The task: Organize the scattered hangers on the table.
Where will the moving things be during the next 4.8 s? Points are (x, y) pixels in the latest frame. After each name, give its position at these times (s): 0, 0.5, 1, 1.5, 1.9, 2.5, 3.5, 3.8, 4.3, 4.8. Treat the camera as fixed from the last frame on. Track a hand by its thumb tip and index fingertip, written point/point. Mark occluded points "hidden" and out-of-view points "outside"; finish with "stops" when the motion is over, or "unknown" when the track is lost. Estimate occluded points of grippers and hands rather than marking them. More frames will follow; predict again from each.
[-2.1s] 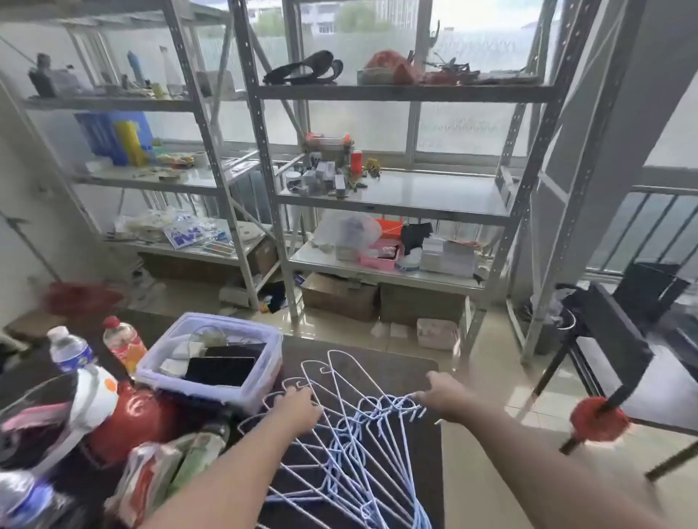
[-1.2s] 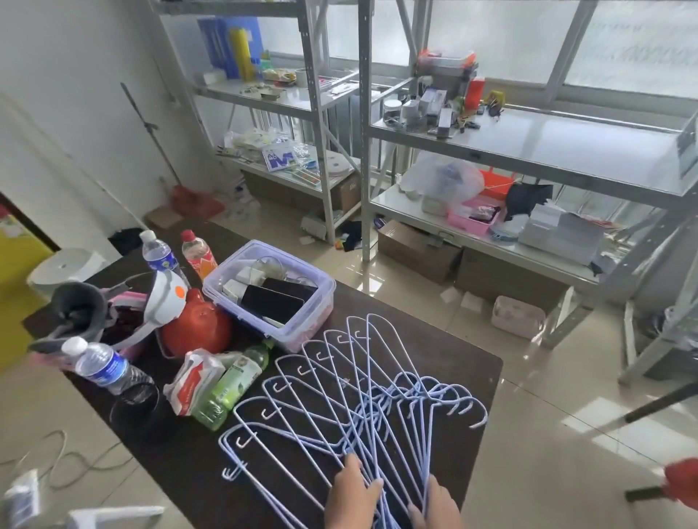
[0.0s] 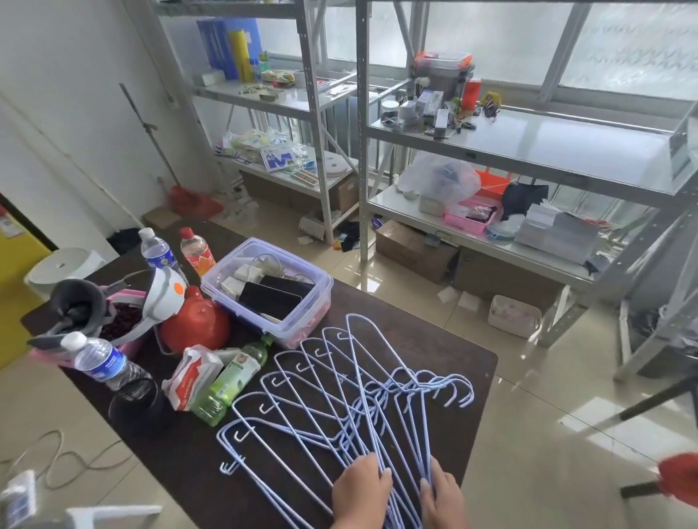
bunch of light blue hangers: (365, 423) (369, 419) (368, 421) (371, 427) (362, 436) (364, 436) (364, 440) (364, 443) (367, 440) (366, 438)
left hand: (390, 463)/(373, 478) (391, 453)/(380, 465) (392, 461)/(374, 466) (406, 466)/(393, 473) (399, 477)/(386, 485) (374, 457)/(366, 470) (378, 474)/(373, 489) (375, 470)/(370, 491) (381, 468)/(375, 487) (360, 450)/(365, 462)
right hand: (419, 500)/(426, 475) (422, 477)/(431, 447) (420, 482)/(426, 479) (441, 477)/(437, 465) (435, 490)/(437, 477) (420, 495)/(418, 482) (435, 494)/(435, 486) (432, 491)/(430, 487) (423, 485)/(429, 485) (427, 483)/(434, 495)

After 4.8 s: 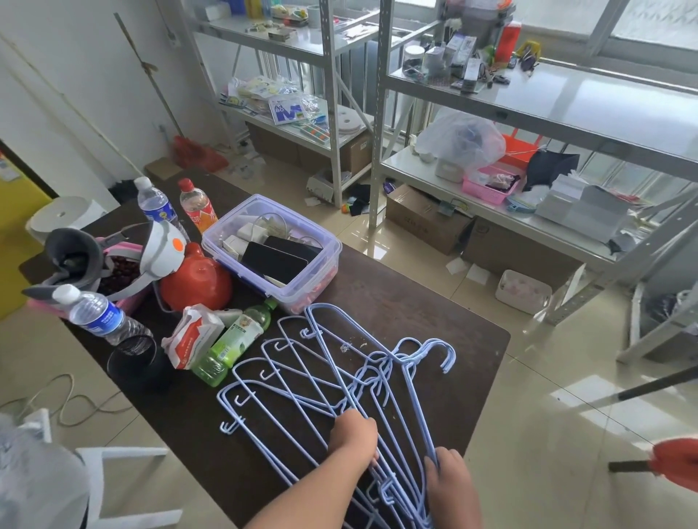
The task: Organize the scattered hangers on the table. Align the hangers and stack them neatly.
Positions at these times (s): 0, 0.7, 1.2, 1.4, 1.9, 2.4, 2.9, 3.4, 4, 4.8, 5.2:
bunch of light blue hangers: (369, 409) (360, 413) (354, 413) (353, 410) (351, 411) (353, 412) (359, 408) (345, 424) stops
left hand: (361, 421)/(367, 433) (355, 421)/(360, 428) (342, 419)/(342, 430) (342, 416)/(339, 424) (345, 418)/(340, 432) (342, 417)/(338, 427) (350, 425)/(348, 435) (331, 442)/(332, 451) (330, 444)/(332, 453) (313, 416)/(306, 423) (306, 414)/(308, 417)
right hand: (428, 457)/(435, 471) (432, 481)/(432, 482) (420, 474)/(424, 462) (419, 466)/(424, 458) (416, 472)/(421, 473) (418, 469)/(423, 476) (425, 473)/(432, 472) (422, 476)/(422, 478) (417, 503)/(417, 487) (406, 479)/(418, 490) (409, 489)/(417, 497)

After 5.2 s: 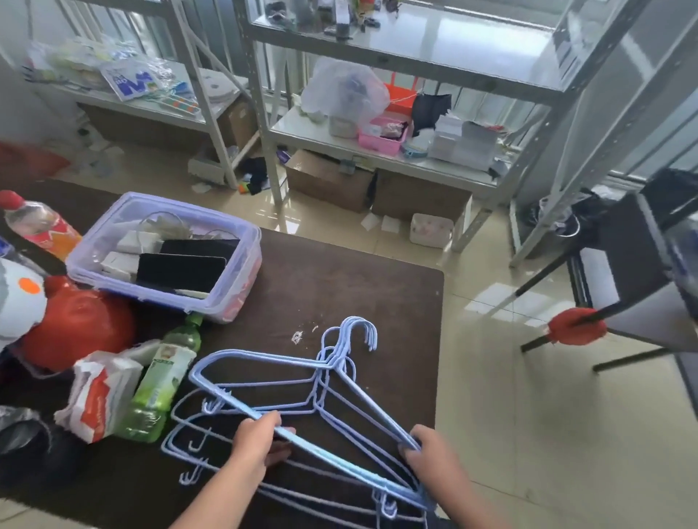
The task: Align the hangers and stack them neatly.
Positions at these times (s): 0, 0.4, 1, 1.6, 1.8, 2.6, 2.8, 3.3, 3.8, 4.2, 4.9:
bunch of light blue hangers: (322, 414) (316, 418) (316, 417) (311, 431) (311, 429) (314, 424) (315, 424) (317, 425) (315, 428) (320, 426) (322, 429)
left hand: (279, 423)/(282, 425) (276, 413)/(279, 422) (268, 420)/(271, 419) (266, 443)/(273, 449) (270, 439)/(276, 450) (277, 449)/(284, 450) (273, 444)/(281, 447) (271, 446)/(284, 446) (262, 462)/(272, 461) (261, 465)/(272, 457) (264, 478)/(278, 475)
right hand: (403, 448)/(412, 453) (418, 462)/(418, 475) (438, 450)/(428, 467) (438, 457)/(430, 469) (434, 454)/(432, 465) (349, 517)/(350, 502) (354, 520)/(354, 502) (354, 525)/(358, 504) (358, 497)/(357, 499) (363, 491)/(364, 489) (373, 489)/(361, 486)

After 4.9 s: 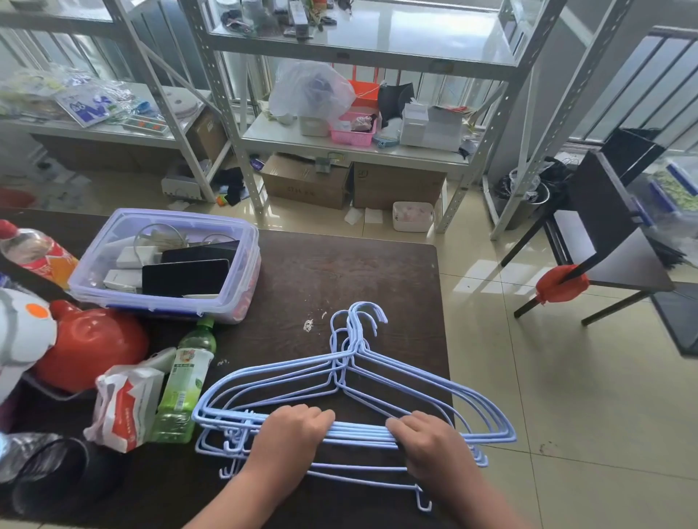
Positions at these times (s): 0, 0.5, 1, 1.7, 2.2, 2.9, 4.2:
bunch of light blue hangers: (351, 398) (349, 400) (349, 408) (348, 408) (346, 409) (349, 412) (335, 409)
left hand: (303, 454)/(317, 447) (294, 470)/(310, 454) (289, 487)/(302, 459) (305, 378)/(294, 352) (277, 398)/(282, 385) (269, 406)/(277, 401) (251, 386)/(260, 390)
right hand: (409, 442)/(397, 442) (401, 456)/(392, 452) (393, 449)/(388, 449) (437, 405)/(445, 383) (452, 407)/(454, 417) (464, 417)/(468, 432) (428, 400)/(440, 412)

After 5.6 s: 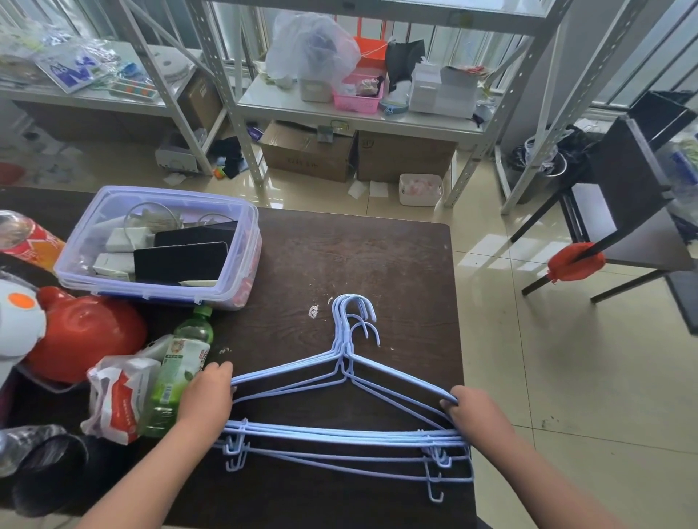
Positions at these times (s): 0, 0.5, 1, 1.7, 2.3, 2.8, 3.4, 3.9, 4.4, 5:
bunch of light blue hangers: (342, 399) (341, 399) (346, 413) (341, 420) (342, 414) (344, 410) (340, 398) (335, 389) (339, 393) (342, 393)
left hand: (230, 386)/(225, 386) (214, 390)/(212, 393) (216, 405)/(212, 421) (200, 420)/(210, 427) (200, 419)/(207, 428) (199, 406)/(205, 417) (202, 400)/(201, 408) (209, 400)/(198, 404) (190, 400)/(204, 398) (205, 372)/(213, 379)
right hand: (442, 398)/(451, 409) (458, 404)/(460, 418) (477, 424)/(484, 446) (459, 422)/(468, 444) (456, 415)/(468, 431) (462, 415)/(469, 429) (464, 400)/(469, 410) (460, 389)/(457, 396) (462, 401)/(459, 412) (468, 399)/(470, 412)

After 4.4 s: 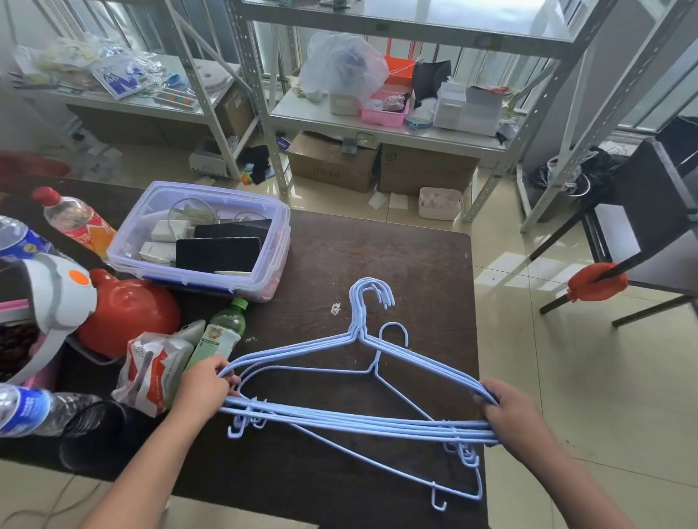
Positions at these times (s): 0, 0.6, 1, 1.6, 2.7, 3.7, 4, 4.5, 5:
bunch of light blue hangers: (359, 384) (362, 384) (354, 398) (358, 404) (364, 402) (366, 413) stops
green drink bottle: (214, 349) (214, 349) (210, 352) (199, 357) (208, 360) stops
left hand: (219, 381)/(232, 380) (236, 354)/(243, 361) (239, 385)/(234, 383) (237, 392)/(230, 393) (243, 366)/(239, 372) (253, 374)/(247, 368) (256, 374)/(260, 371) (288, 365)/(291, 350) (337, 366)/(346, 360)
right hand: (479, 401)/(476, 410) (484, 399)/(485, 413) (476, 418)/(477, 424) (467, 420)/(477, 432) (477, 430)/(483, 445) (464, 453)/(481, 467) (465, 445)/(476, 453) (442, 432)/(451, 425) (423, 410)/(425, 408)

